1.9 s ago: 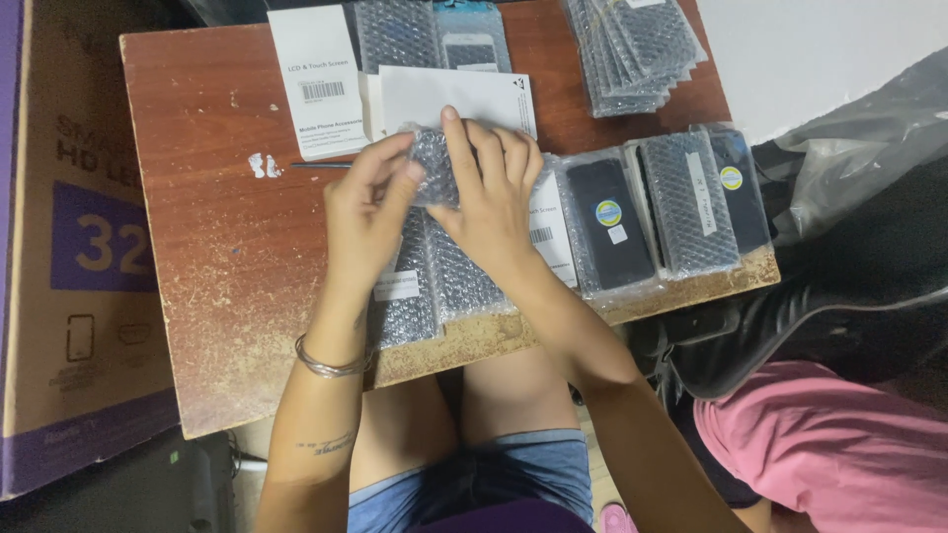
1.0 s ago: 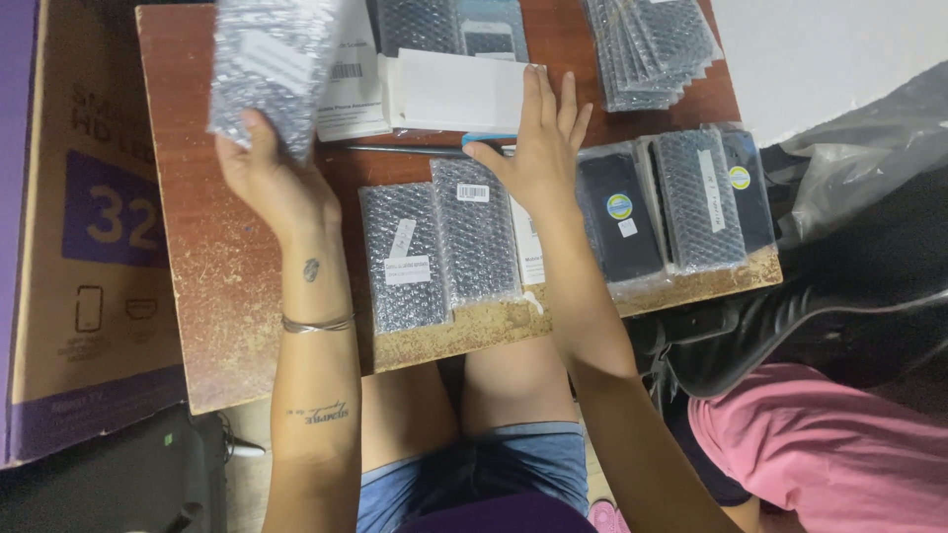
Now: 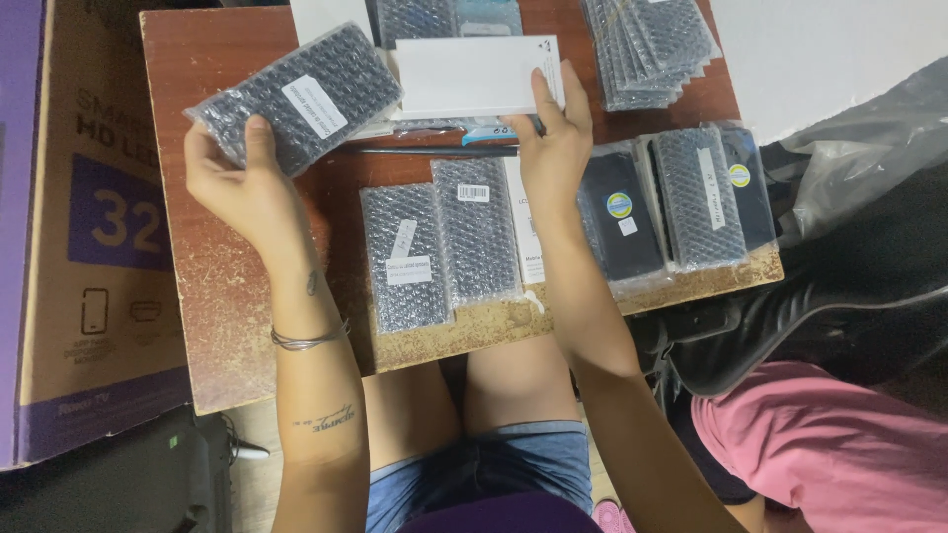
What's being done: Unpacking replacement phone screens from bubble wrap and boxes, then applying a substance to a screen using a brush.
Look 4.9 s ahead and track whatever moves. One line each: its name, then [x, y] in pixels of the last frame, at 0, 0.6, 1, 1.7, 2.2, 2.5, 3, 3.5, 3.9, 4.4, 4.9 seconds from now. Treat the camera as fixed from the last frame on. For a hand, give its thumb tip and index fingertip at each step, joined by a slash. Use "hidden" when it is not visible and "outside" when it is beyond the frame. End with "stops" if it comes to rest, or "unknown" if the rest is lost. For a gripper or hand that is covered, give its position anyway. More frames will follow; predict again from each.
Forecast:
bubble-wrapped screen with white label: [296, 101] [333, 112] [345, 118] [385, 146] hidden hidden hidden hidden hidden hidden hidden
white LCD screen box: [477, 77] [496, 68] [458, 93] [460, 126] [461, 129] [460, 130] [471, 130] [465, 130] [466, 130] [457, 132] [445, 133]
left hand: [253, 120]/[237, 120] [286, 123]/[275, 132] [307, 110]/[286, 76] [391, 166]/[370, 79] [409, 157]/[381, 120] [411, 147]/[384, 100] [410, 164]/[397, 116] [412, 157]/[390, 99] [411, 156]/[396, 97] [385, 136]/[402, 91] [363, 129]/[365, 79]
right hand: [511, 115]/[536, 77] [545, 99]/[565, 68] [514, 110]/[521, 83] [474, 140]/[531, 74] [470, 138]/[541, 74] [472, 148]/[538, 75] [479, 142]/[541, 77] [480, 138]/[546, 77] [483, 136]/[551, 77] [477, 147]/[535, 83] [477, 167]/[529, 86]

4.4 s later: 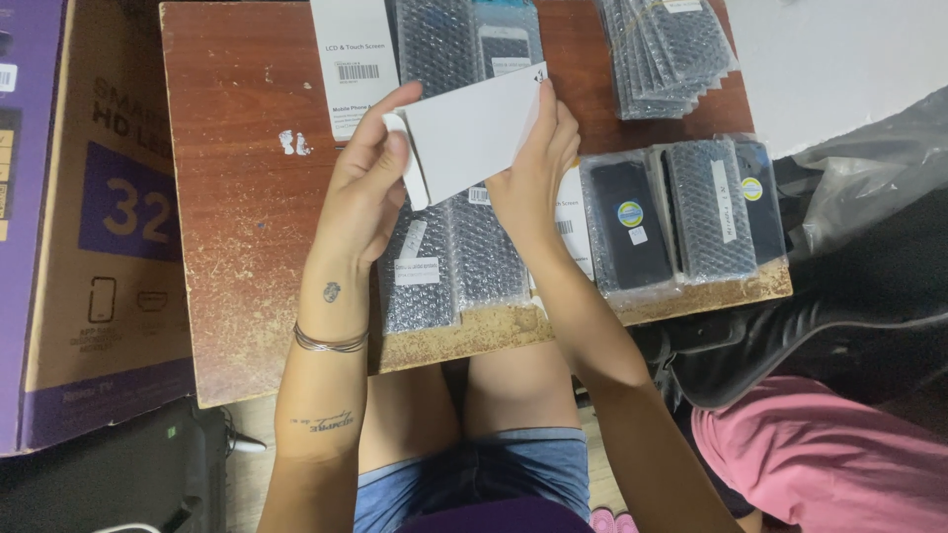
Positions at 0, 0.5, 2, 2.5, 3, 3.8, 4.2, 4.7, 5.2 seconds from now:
white LCD screen box: [471, 135] [460, 135] [465, 131] [454, 132] [447, 136] [424, 129] [409, 126] [395, 134] [383, 181]
left hand: [400, 136]/[418, 91] [378, 129]/[382, 78] [397, 138]/[357, 62] [359, 120]/[358, 72] [359, 122]/[361, 89] [358, 114]/[305, 68] [321, 110]/[300, 112] [291, 113]/[284, 107] [314, 146]/[341, 85]
right hand: [489, 150]/[551, 88] [488, 170]/[544, 91] [483, 163]/[543, 88] [480, 160]/[535, 91] [476, 165]/[526, 95] [433, 177]/[549, 98] [436, 187]/[532, 109] [445, 199]/[514, 113] [436, 272]/[436, 270]

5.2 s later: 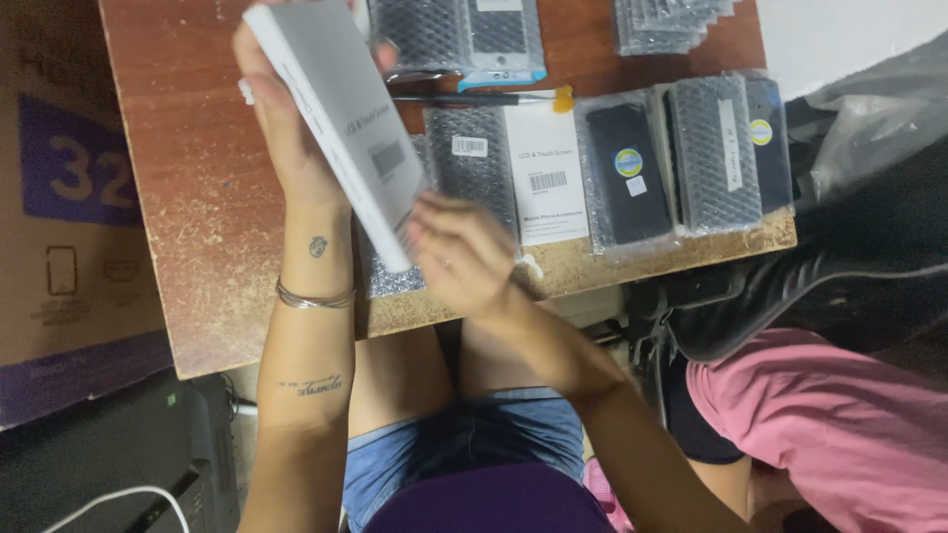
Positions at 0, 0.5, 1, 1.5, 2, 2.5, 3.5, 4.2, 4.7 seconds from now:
white LCD screen box: [344, 126] [344, 113] [341, 126] [300, 126] [285, 117] [301, 119] [315, 113] [349, 125] [461, 126]
black brush with yellow bristles: [467, 99] [467, 99] [449, 101] [451, 95] [445, 298] [431, 323] [525, 41] [528, 126] [528, 126]
left hand: [252, 81]/[284, 7] [264, 54]/[340, 18] [249, 69]/[352, 14] [196, 62]/[268, 19] [186, 90]/[216, 67] [202, 86]/[240, 68] [192, 79]/[282, 67] [238, 68]/[356, 86] [391, 87]/[401, 77]
right hand: [413, 230]/[413, 227] [499, 127]/[479, 107] [494, 106]/[492, 90] [520, 104]/[516, 89] [449, 269]/[475, 274] [410, 274]/[430, 282] [520, 61]/[542, 92] [401, 177]/[413, 154] [432, 207]/[564, 111]

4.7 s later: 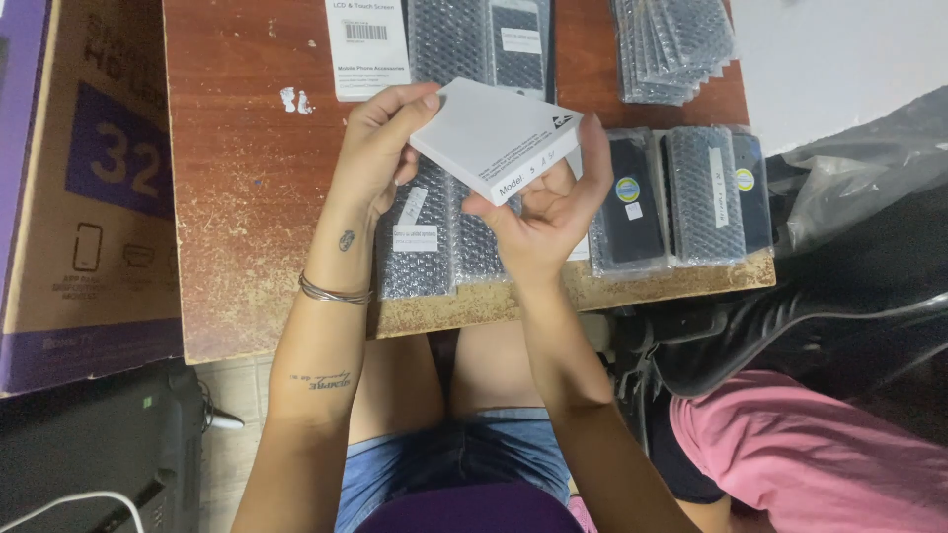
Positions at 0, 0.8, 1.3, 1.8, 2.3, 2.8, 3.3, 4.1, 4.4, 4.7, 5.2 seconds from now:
white LCD screen box: [495, 138] [478, 160] [488, 165] [483, 165] [673, 215] [655, 233] [591, 221] [562, 228] [653, 206] [776, 229] [796, 281]
left hand: [434, 100]/[441, 93] [417, 85]/[449, 130] [435, 93]/[433, 123] [429, 94]/[438, 119] [410, 121]/[393, 92] [433, 318]/[411, 193] [438, 313]/[384, 196] [445, 303]/[409, 201] [446, 300]/[412, 202] [431, 260]/[409, 209] [520, 263]/[508, 219]
right hand: [466, 203]/[589, 131] [519, 187]/[546, 169] [535, 205]/[563, 190] [522, 202]/[547, 202] [689, 283]/[711, 298] [673, 298]/[709, 283] [606, 280]/[638, 283] [593, 255]/[612, 262] [662, 270]/[685, 290] [725, 304]/[715, 283] [713, 323]/[727, 300]

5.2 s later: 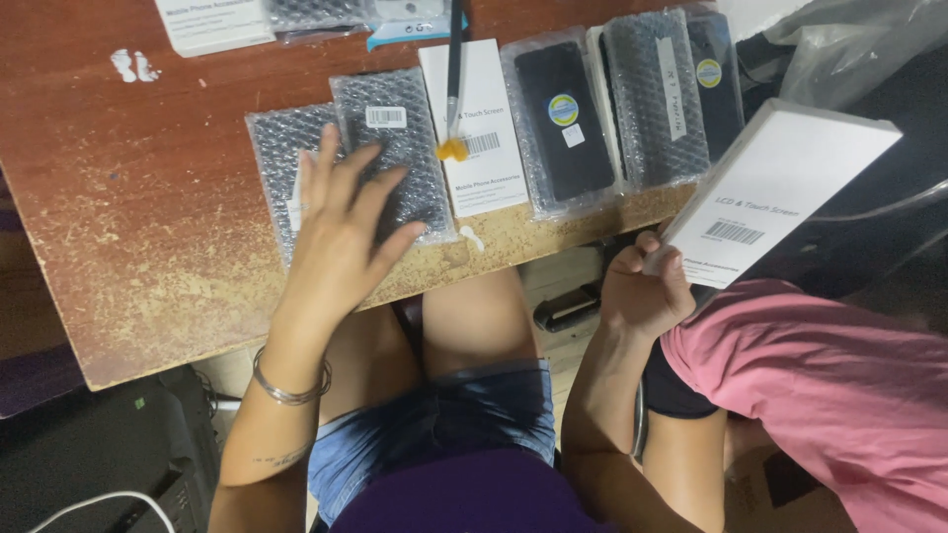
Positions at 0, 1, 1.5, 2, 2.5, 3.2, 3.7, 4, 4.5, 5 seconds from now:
white LCD screen box: [767, 192] [631, 187] [590, 185] [570, 186] [581, 180] [773, 200] [859, 214] [826, 192] [811, 179] [851, 185]
left hand: [428, 227]/[404, 175] [474, 220]/[487, 153] [473, 220]/[485, 155] [474, 220]/[485, 156] [472, 223]/[482, 154] [482, 219]/[481, 153] [524, 214]/[535, 130] [544, 204]/[544, 139] [535, 204]/[536, 145] [534, 202]/[537, 143]
right hand: [674, 255]/[691, 224] [649, 248]/[672, 244] [602, 239]/[641, 233] [582, 224]/[615, 215] [607, 223]/[633, 215] [766, 257]/[817, 250] [847, 271]/[889, 289] [823, 238]/[855, 245] [811, 209]/[849, 216] [859, 218]/[878, 216]

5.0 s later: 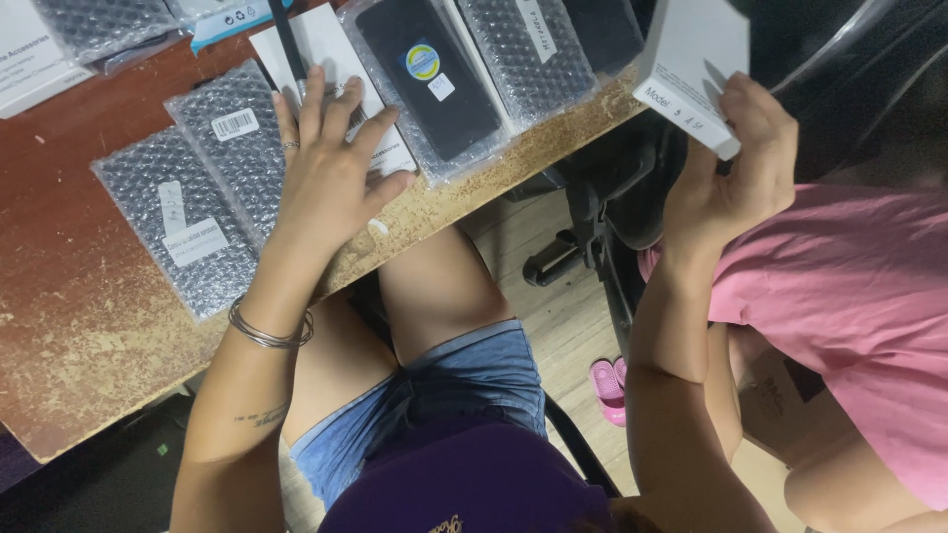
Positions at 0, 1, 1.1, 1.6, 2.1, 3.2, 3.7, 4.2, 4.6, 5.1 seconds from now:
white LCD screen box: [693, 71] outside outside outside outside outside [611, 6] [590, 6] outside outside
bubble-wrapped screen with barcode sticker: [246, 152] [246, 152] [246, 152] [246, 152] [246, 152] [231, 181] [196, 191] [187, 203] [189, 213] [221, 210]
left hand: [410, 175]/[395, 112] [419, 173]/[396, 109] [419, 172]/[396, 109] [419, 172]/[397, 110] [419, 175]/[398, 115] [404, 191]/[378, 128] [371, 211]/[349, 148] [365, 220]/[339, 153] [359, 230]/[327, 169] [267, 299]/[208, 243]
right hand: [712, 107]/[729, 99] outside outside outside outside [669, 2]/outside [655, 16]/outside [630, 14]/outside [604, 28]/[619, 7] [593, 29]/[607, 6]

